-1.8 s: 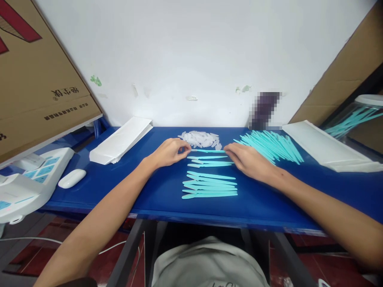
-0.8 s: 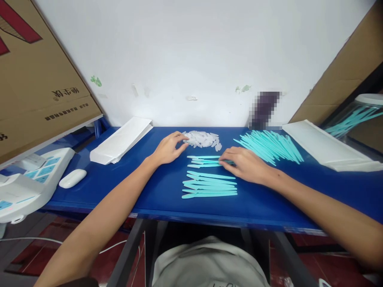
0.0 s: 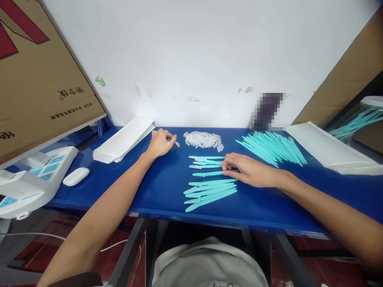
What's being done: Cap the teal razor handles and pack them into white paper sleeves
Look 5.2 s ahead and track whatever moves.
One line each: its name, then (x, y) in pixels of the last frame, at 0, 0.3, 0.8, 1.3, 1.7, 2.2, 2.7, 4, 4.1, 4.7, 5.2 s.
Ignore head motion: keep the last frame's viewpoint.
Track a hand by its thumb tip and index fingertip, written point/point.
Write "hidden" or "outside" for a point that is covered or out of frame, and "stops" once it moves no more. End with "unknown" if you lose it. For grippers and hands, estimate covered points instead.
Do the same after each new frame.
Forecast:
teal razor handle: (213, 173) (213, 157) (214, 155) (212, 155) (212, 156) stops
teal razor handle: (212, 183) (212, 183) (212, 183) (212, 183) (212, 183) (212, 183) (212, 182) (216, 149) (216, 148) (212, 147) (214, 145)
teal razor handle: (210, 187) (210, 187) (210, 187) (210, 187) (210, 187) (210, 187) (210, 185) (217, 146) (217, 144) (223, 138) (226, 134)
translucent razor cap: (177, 144) (177, 144) (186, 156) (192, 153) (197, 154) hidden hidden hidden hidden hidden hidden
translucent razor cap: hidden hidden hidden hidden hidden hidden hidden (177, 146) (180, 143) (190, 143) (194, 140)
left hand: (176, 137)/(176, 143) (173, 143)/(176, 140) (185, 157)/(182, 157) (192, 154)/(189, 155) (200, 155)/(196, 156) (201, 162)/(203, 154) (182, 144)/(188, 139) (177, 146)/(178, 147) (180, 145)/(181, 144) (193, 144)/(189, 143) (194, 143)/(191, 143)
right hand: (224, 172)/(227, 173) (225, 161)/(228, 164) (226, 158)/(228, 161) (228, 157)/(228, 160) (225, 159)/(225, 160) (221, 184)/(221, 182) (221, 184)/(225, 184) (226, 155)/(224, 154) (225, 153)/(225, 153) (229, 149)/(232, 149) (231, 146)/(235, 145)

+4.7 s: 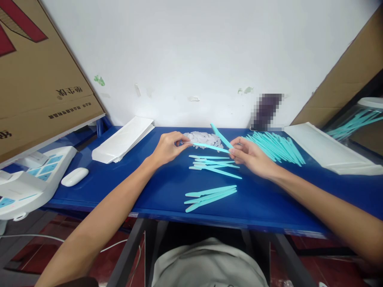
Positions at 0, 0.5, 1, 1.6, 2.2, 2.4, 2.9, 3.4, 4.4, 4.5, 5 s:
teal razor handle: (212, 147) (214, 145) (214, 146) (214, 154) (210, 157) (210, 157) (210, 157) (210, 157) (210, 157) (210, 157) hidden
teal razor handle: (223, 138) (226, 134) (225, 135) (223, 138) (229, 139) (227, 140) (222, 150) (216, 151) (214, 149) (214, 149) (211, 157)
translucent razor cap: (190, 143) (194, 140) (195, 143) (201, 153) hidden hidden hidden hidden hidden hidden hidden
translucent razor cap: hidden hidden hidden hidden hidden (187, 144) (188, 150) (187, 150) (196, 146) (196, 146) (195, 155)
left hand: (193, 144)/(190, 143) (194, 143)/(191, 143) (194, 143)/(191, 144) (205, 156)/(203, 154) (189, 145)/(193, 142) (185, 147)/(189, 145) (183, 149)/(185, 148) (185, 149)/(185, 150) (192, 146)/(192, 147) (193, 146)/(193, 148) (194, 156)/(193, 152)
right hand: (229, 149)/(232, 149) (232, 146)/(235, 146) (231, 146)/(235, 146) (227, 148)/(233, 148) (238, 145)/(241, 146) (237, 147)/(239, 148) (232, 152)/(234, 157) (227, 154)/(227, 156) (228, 152)/(227, 154) (228, 153)/(227, 155) (224, 158)/(224, 160)

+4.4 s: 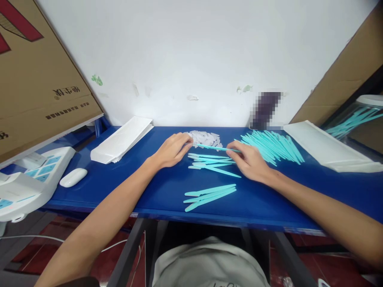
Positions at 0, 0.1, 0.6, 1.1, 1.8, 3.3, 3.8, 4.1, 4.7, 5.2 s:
teal razor handle: (213, 148) (213, 148) (210, 156) (208, 156) (208, 156) hidden hidden hidden hidden hidden
teal razor handle: (209, 191) (209, 191) (209, 191) (209, 191) (209, 191) (211, 165) (217, 149) (215, 150) (210, 149) (208, 154)
translucent razor cap: (194, 145) (195, 145) (194, 154) (193, 153) hidden hidden hidden hidden hidden hidden
translucent razor cap: hidden hidden hidden hidden hidden (182, 138) (177, 147) (184, 144) (193, 145) hidden
left hand: (191, 145)/(191, 146) (192, 146)/(192, 147) (193, 155)/(192, 152) (191, 153)/(190, 154) (201, 167)/(204, 148) (177, 144)/(183, 142) (175, 147)/(179, 146) (182, 145)/(186, 141) (192, 146)/(193, 145) (190, 141)/(193, 140)
right hand: (227, 151)/(226, 153) (227, 152)/(226, 154) (223, 157)/(223, 160) (222, 161)/(221, 162) (225, 161)/(222, 156) (220, 165)/(227, 170) (226, 153)/(233, 161) (225, 155)/(230, 162) (225, 153)/(226, 156) (222, 160)/(225, 163)

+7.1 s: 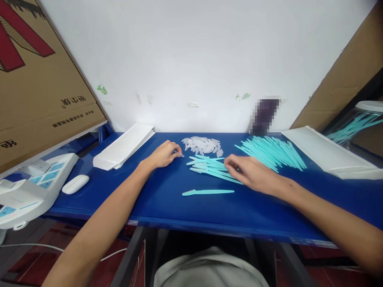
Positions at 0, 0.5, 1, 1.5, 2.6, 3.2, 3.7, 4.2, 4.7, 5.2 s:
teal razor handle: (214, 162) (211, 152) (212, 159) (209, 160) hidden hidden hidden hidden hidden hidden
teal razor handle: (208, 192) (208, 192) (208, 192) (208, 192) (210, 154) (210, 161) hidden hidden hidden hidden
translucent razor cap: (182, 155) (195, 150) (201, 157) hidden hidden hidden hidden hidden hidden hidden
translucent razor cap: hidden hidden hidden (193, 151) (193, 150) (201, 159) hidden hidden hidden hidden
bunch of capped teal razors: (211, 167) (211, 167) (211, 167) (211, 167) (211, 167) (211, 167) (211, 171) (205, 170) (204, 177) (222, 157)
white paper sleeve: (124, 145) (124, 145) (124, 145) (124, 145) (124, 145) (124, 145) (124, 145) (124, 145) (129, 142) (143, 101)
left hand: (181, 154)/(181, 155) (191, 150)/(194, 150) (199, 156)/(204, 159) (192, 150)/(184, 157) (191, 152)/(188, 158) (203, 161)/(201, 163) (206, 177)/(208, 160) (185, 145)/(186, 145) (142, 144)/(127, 135) (154, 126)/(131, 104)
right hand: (227, 169)/(227, 172) (228, 157)/(223, 156) (225, 159)/(221, 161) (222, 168)/(223, 170) (228, 160)/(227, 160) (223, 165)/(224, 164) (218, 182)/(213, 159) (218, 177)/(216, 168) (215, 177)/(210, 174) (212, 156)/(225, 165)

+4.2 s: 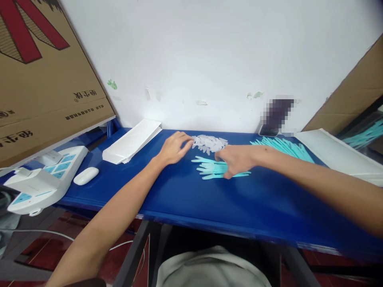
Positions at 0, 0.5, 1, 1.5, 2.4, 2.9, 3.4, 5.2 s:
bunch of capped teal razors: (217, 168) (214, 175) (243, 154) (249, 158) (235, 163) (232, 164) (221, 151) hidden
white paper sleeve: (132, 140) (137, 137) (156, 96) (168, 107) (182, 130) (174, 150) (180, 166) hidden
left hand: (193, 142)/(194, 142) (149, 140)/(134, 130) (163, 121)/(141, 98) (181, 121)/(180, 115) (193, 133)/(191, 128) (193, 153)/(192, 139) (174, 157)/(188, 145) (200, 128)/(204, 132)
right hand: (226, 176)/(223, 167) (222, 176)/(217, 173) (222, 154)/(234, 164) (222, 165)/(236, 174) (219, 170)/(233, 174) (231, 167)/(240, 171) (237, 138)/(235, 142) unknown

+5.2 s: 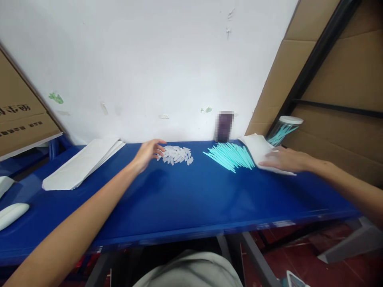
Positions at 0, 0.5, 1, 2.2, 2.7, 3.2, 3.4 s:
bunch of uncapped teal razor handles: (221, 159) (221, 159) (218, 159) (219, 161) (215, 171) (172, 183) (172, 182)
left hand: (162, 142)/(167, 145) (131, 151)/(133, 155) (132, 147)/(134, 154) (137, 148)/(137, 160) (140, 151)/(143, 150) (155, 156)/(161, 156) (163, 168)/(166, 166)

